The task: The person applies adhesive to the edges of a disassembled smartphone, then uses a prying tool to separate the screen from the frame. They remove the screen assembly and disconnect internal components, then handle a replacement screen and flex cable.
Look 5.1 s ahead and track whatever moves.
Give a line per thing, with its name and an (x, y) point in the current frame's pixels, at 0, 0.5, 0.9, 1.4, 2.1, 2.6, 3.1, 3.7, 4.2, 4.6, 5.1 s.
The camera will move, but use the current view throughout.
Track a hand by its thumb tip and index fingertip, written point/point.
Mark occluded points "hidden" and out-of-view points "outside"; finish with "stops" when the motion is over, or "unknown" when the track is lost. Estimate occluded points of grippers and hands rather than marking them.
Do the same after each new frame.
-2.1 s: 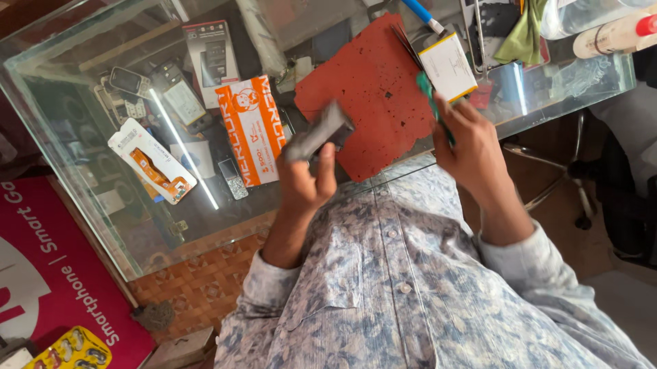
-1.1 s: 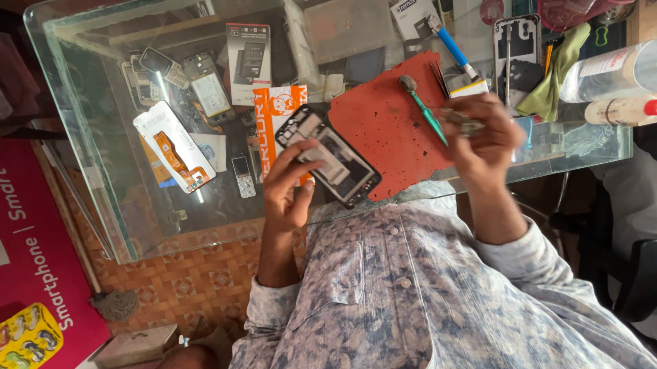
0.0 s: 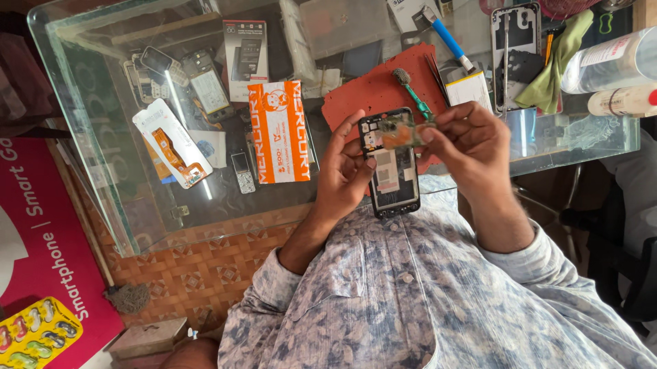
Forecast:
black smartphone frame: (390, 163) (393, 162) (397, 170) (400, 172) (383, 136) (390, 151) (376, 145) (363, 147) (366, 144) (366, 137) (364, 136)
phone motherboard with copper shields: (401, 133) (393, 136) (392, 145) (389, 146) (333, 118) (357, 129) (361, 129) (353, 128) (360, 132) stops
left hand: (374, 160)/(358, 112) (378, 163)/(362, 117) (386, 165)/(384, 146) (385, 158)/(381, 142) (336, 131)/(324, 130) (358, 136)/(343, 136) (370, 137)/(354, 135) (362, 138)/(345, 138) (370, 140)/(353, 141) stops
right hand: (429, 133)/(439, 125) (414, 137)/(424, 128) (410, 150)/(425, 140) (412, 145)/(423, 144) (421, 159)/(427, 155) (408, 144)/(403, 123) (387, 131)/(398, 127) (387, 125)/(390, 124) (395, 125)/(398, 124) (390, 127)/(400, 124) (410, 114)/(413, 112)

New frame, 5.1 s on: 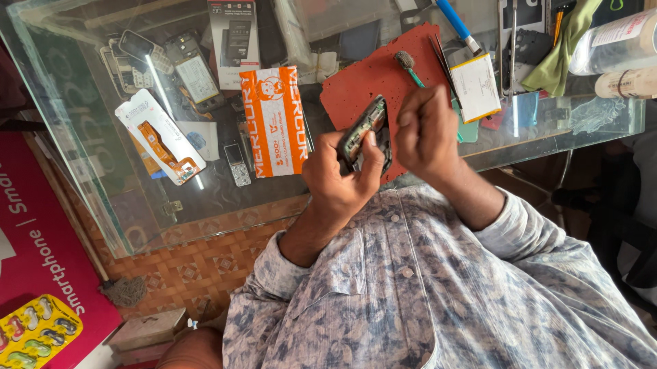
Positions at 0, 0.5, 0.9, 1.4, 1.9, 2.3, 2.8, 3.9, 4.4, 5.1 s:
black smartphone frame: (366, 138) (348, 143) (370, 125) (360, 151) stops
phone motherboard with copper shields: (363, 128) (335, 121) (375, 109) (371, 114) stops
orange and white Mercury packet: (273, 122) (273, 122) (273, 122) (273, 119) (258, 117) (295, 172) (256, 119) (254, 127) stops
green replacement screen with flex cable: hidden hidden hidden hidden hidden (365, 153) (400, 108) (338, 158) (412, 162) (405, 153)
left hand: (372, 136)/(353, 138) (334, 125)/(323, 101) (371, 110)/(356, 77) (309, 116)/(233, 100) (273, 104)/(238, 81) (301, 197)/(244, 111) (286, 119)/(238, 93) (407, 181)/(357, 118) (373, 138)/(366, 89) (407, 165)/(416, 132)
right hand: (410, 105)/(413, 103) (468, 69)/(483, 53) (435, 101)/(448, 87) (418, 118)/(424, 104) (370, 163)/(357, 152) (377, 140)/(356, 142) (435, 101)/(432, 88) (416, 149)/(400, 129) (424, 116)/(419, 112) (424, 146)/(422, 132)

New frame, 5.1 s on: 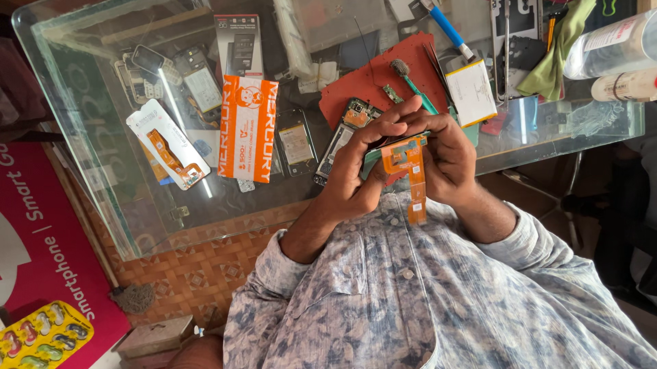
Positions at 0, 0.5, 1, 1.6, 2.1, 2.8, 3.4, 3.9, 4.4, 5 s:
green replacement screen with flex cable: (395, 152) (396, 155) (397, 156) (393, 177) (392, 176) (393, 179) (395, 178) (397, 182) (398, 189) (403, 190)
left hand: (397, 164)/(403, 130) (399, 169)/(402, 138) (402, 172)/(404, 140) (395, 150)/(395, 122) (384, 113)/(395, 108) (387, 116)/(394, 109) (374, 108)/(395, 109) (355, 119)/(410, 119) (382, 131)/(418, 130) (402, 139)/(419, 125)
right hand: (415, 145)/(412, 131) (420, 151)/(415, 134) (420, 152)/(417, 136) (414, 123)/(421, 117) (413, 114)/(426, 101) (402, 122)/(415, 92) (394, 136)/(402, 118) (454, 117)/(450, 72) (401, 163)/(406, 141) (418, 154)/(408, 147)

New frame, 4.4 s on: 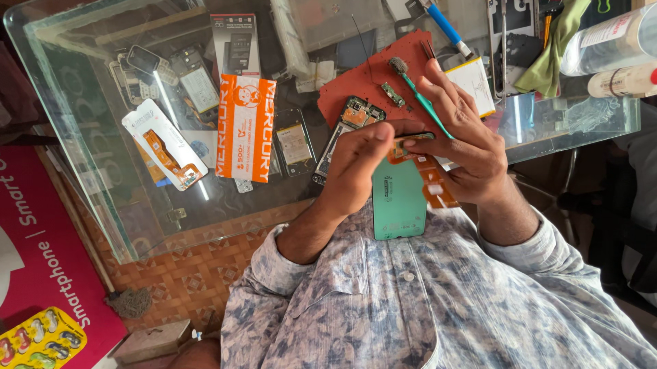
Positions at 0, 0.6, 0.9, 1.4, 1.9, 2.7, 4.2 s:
green replacement screen with flex cable: (399, 187) (405, 188) (403, 189) (407, 187) (412, 182) (409, 183) (416, 181)
left hand: (383, 128)/(420, 128) (403, 137)/(421, 122) (402, 140)/(415, 118) (409, 157)/(408, 118) (407, 168)/(425, 120) (410, 146)/(420, 123) (411, 156)/(414, 103)
right hand: (402, 160)/(407, 138) (419, 152)/(409, 145) (432, 184)/(411, 153) (430, 145)/(427, 105) (420, 158)/(431, 135) (418, 148)/(427, 133) (445, 125)/(434, 111)

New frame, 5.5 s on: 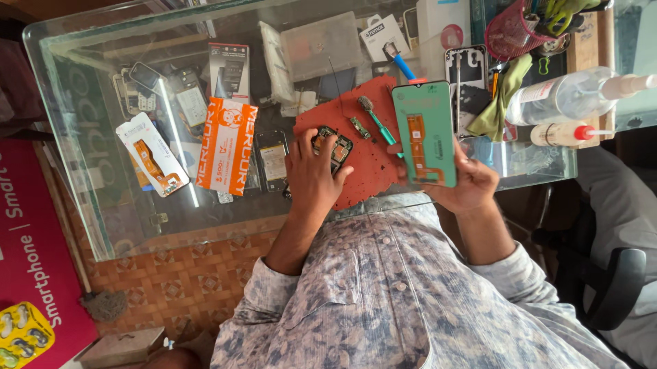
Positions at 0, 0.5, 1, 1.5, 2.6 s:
black smartphone frame: (323, 159) (306, 165) (296, 166) (290, 179) (327, 173)
phone motherboard with copper shields: (334, 146) (310, 144) hidden hidden hidden
green replacement screen with flex cable: (425, 134) (409, 135) (412, 139) (379, 130) (436, 122)
left hand: (351, 170)/(333, 137) (325, 161)/(301, 132) (289, 169)/(264, 134) (279, 177)/(258, 143) (319, 191)/(292, 144)
right hand: (462, 157)/(416, 126) (430, 151)/(414, 126) (431, 156)/(418, 135) (403, 141)/(382, 125) (432, 179)/(439, 109)

